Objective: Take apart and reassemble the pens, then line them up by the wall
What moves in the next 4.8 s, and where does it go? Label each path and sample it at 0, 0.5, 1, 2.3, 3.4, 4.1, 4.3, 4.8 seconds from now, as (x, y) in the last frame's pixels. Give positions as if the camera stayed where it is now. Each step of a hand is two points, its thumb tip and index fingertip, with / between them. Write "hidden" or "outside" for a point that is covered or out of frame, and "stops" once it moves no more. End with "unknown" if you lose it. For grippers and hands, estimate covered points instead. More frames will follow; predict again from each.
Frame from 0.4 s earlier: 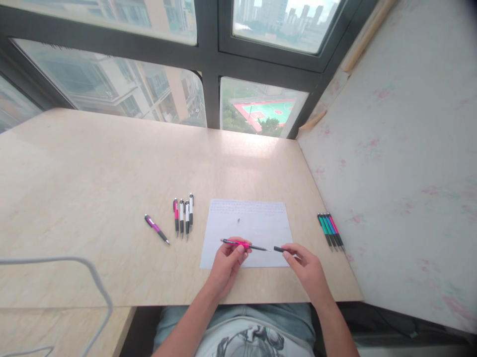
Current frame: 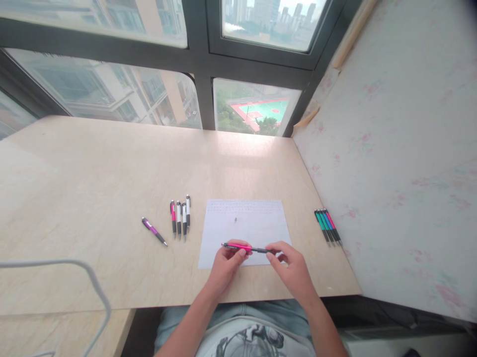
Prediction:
black grip sleeve of pink pen: (262, 251) (252, 246) (253, 246) (262, 253) (255, 245) (259, 251) stops
silver pen tip cone: (236, 219) (236, 219) hidden (271, 254) (265, 246) hidden hidden hidden
left hand: (246, 251)/(248, 249) (239, 247)/(239, 243) (238, 246)/(238, 242) (249, 252)/(248, 247) (243, 246)/(243, 241) (245, 249)/(246, 245) (245, 248)/(245, 243) (246, 250)/(247, 248)
right hand: (270, 254)/(265, 252) (255, 234)/(253, 228) (248, 227)/(247, 223) (269, 245)/(265, 245) (266, 249)/(264, 250) (268, 251)/(271, 267) (268, 250)/(267, 261) (267, 253)/(263, 261)

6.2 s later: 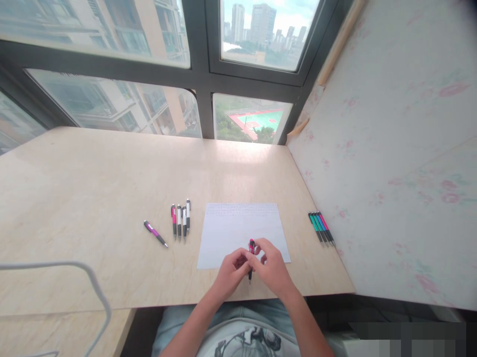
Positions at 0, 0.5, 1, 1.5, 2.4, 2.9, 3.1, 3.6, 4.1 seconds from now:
pink pen: (252, 258) (287, 230) (292, 228) (295, 226) (293, 224) (291, 214) (288, 216) stops
black grip sleeve of pink pen: (250, 273) (278, 235) (282, 236) (286, 233) (285, 232) hidden hidden hidden hidden
left hand: (255, 260)/(254, 264) (252, 257)/(255, 261) (251, 258)/(253, 260) (238, 254)/(244, 249) stops
right hand: (251, 253)/(250, 250) (285, 228)/(298, 218) (289, 227)/(304, 217) (295, 224)/(308, 215) (292, 223)/(302, 214) (284, 207)/(277, 208) (275, 207)/(274, 214) (273, 208)/(275, 219) (274, 208)/(276, 218)

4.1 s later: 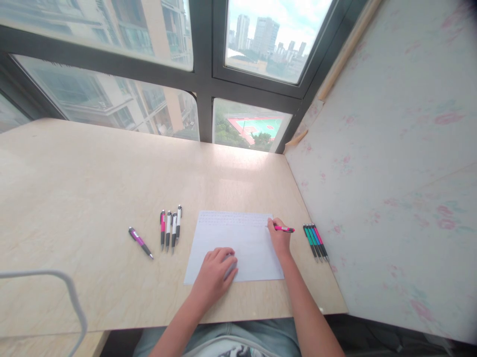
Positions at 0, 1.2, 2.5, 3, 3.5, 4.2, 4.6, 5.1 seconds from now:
pink pen: (281, 228) (279, 227) (278, 227) (280, 227) (289, 227) (286, 244) stops
right hand: (270, 220)/(271, 230) (269, 219)/(272, 230) (269, 220)/(272, 232) (271, 220)/(273, 231) (280, 218)/(276, 220) (276, 242)/(283, 231) (287, 247)/(286, 245) (285, 250)/(286, 253)

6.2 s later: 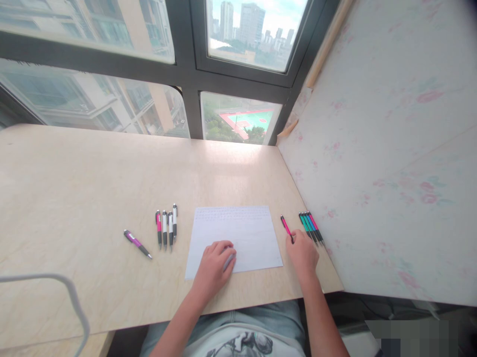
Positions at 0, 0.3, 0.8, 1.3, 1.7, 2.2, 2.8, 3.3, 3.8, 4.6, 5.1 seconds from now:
pink pen: (288, 231) (288, 230) (303, 228) stops
purple pen: (137, 243) (137, 243) (137, 243) (137, 243) (137, 243) (137, 243) (139, 236) (202, 244) (228, 247) (228, 252) (225, 249)
silver pen tip cone: hidden hidden hidden hidden hidden hidden hidden (213, 269) (245, 265) (247, 254) (248, 248)
black grip sleeve of purple pen: hidden hidden hidden hidden hidden hidden hidden (208, 259) (238, 257) (243, 252) (240, 249)
left hand: (232, 259)/(237, 257) (233, 259)/(237, 257) (232, 259)/(237, 258) (233, 259)/(237, 258) (232, 262)/(238, 259) (222, 254)/(228, 248) (140, 243)/(136, 238) (204, 246)/(201, 234) (230, 249)/(227, 240) (236, 254)/(239, 252) (233, 249)/(236, 247)
right hand: (291, 237)/(292, 237) (292, 237)/(292, 237) (306, 234)/(306, 235) (306, 232)/(308, 232) (275, 239)/(274, 243) (277, 240)/(275, 244) (278, 239)/(275, 243) (284, 236)/(281, 242) (248, 255)/(244, 254) (252, 246)/(254, 265) (246, 251)/(245, 247)

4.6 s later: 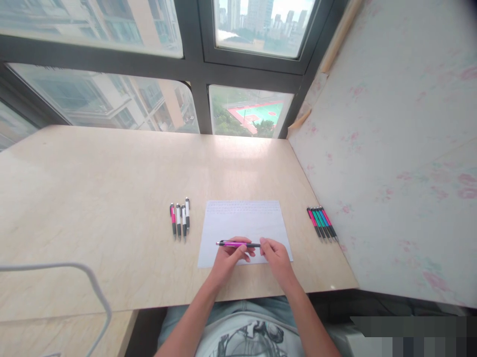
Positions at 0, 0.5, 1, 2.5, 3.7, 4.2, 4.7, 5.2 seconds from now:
purple pen: (239, 244) (236, 241) (237, 242) (217, 238) (222, 235) (228, 239) stops
silver pen tip cone: (258, 247) (259, 241) hidden (239, 224) stops
black grip sleeve of purple pen: (253, 245) (250, 241) (252, 241) (231, 235) (247, 222) (243, 227) stops
thin black inner pen tube: hidden hidden hidden hidden (236, 237) (240, 242) (242, 242) (243, 246)
left hand: (247, 247)/(250, 244) (244, 241)/(247, 240) (245, 243)/(247, 241) (225, 238)/(227, 234) (226, 237)/(228, 235) (234, 240)/(235, 238) stops
right hand: (263, 240)/(264, 258) (257, 244)/(256, 240) (261, 240)/(259, 244) (255, 234)/(251, 230) (250, 224)/(248, 223) (247, 240)/(245, 252) (250, 240)/(247, 253) (249, 245)/(249, 256)

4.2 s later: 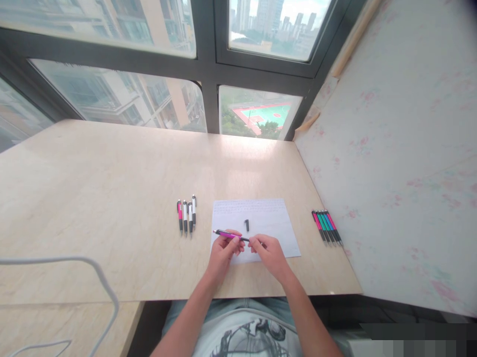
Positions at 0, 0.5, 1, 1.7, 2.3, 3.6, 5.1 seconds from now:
thin black inner pen tube: (245, 240) (247, 240) (248, 244) (247, 242) (251, 244) (251, 240) (251, 225)
right hand: (252, 238)/(249, 250) (255, 239)/(252, 251) (254, 243)/(253, 254) (253, 245)/(253, 241) (261, 239)/(254, 252) (256, 243)/(253, 243) (261, 225)/(256, 231)

